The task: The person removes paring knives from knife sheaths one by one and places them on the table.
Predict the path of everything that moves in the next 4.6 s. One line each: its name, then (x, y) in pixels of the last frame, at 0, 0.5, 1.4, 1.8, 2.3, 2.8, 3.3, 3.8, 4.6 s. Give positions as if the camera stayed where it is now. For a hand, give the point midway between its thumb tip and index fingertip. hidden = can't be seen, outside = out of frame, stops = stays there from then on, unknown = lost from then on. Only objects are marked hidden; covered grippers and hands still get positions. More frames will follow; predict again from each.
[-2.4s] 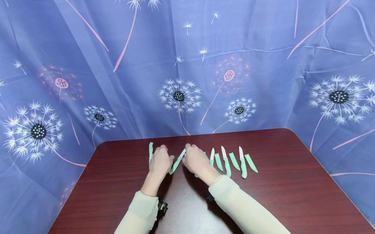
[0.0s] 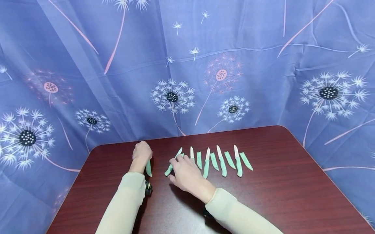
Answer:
mint green paring knife with white blade: (148, 159) (149, 163) (153, 175) (153, 175) (160, 167) (171, 155) (178, 146) (185, 148) (186, 150)
mint green knife sheath: (149, 168) (152, 173) (156, 183) (157, 182) (165, 172) (179, 157) (189, 147) (195, 147) (195, 150)
left hand: (149, 153) (150, 157) (149, 162) (150, 162) (152, 153) (164, 149) (178, 146) (183, 149) (185, 152)
right hand: (172, 169) (163, 178) (162, 190) (163, 189) (171, 177) (184, 160) (195, 148) (200, 147) (198, 149)

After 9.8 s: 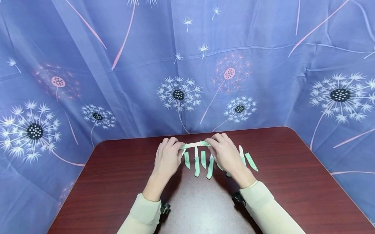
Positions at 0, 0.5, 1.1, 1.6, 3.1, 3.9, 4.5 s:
mint green paring knife with white blade: (186, 146) (185, 146) (185, 146) (185, 146) (184, 145) (183, 145) (173, 144)
left hand: (185, 147) (185, 147) (184, 147) (185, 147) (185, 147) (182, 146) (174, 146)

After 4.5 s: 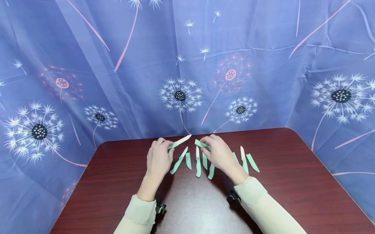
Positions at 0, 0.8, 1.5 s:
mint green paring knife with white blade: (175, 144) (161, 146) (157, 154)
mint green knife sheath: (202, 145) (179, 147) hidden
left hand: (175, 146) (163, 148) (159, 159)
right hand: (203, 146) (179, 148) (170, 153)

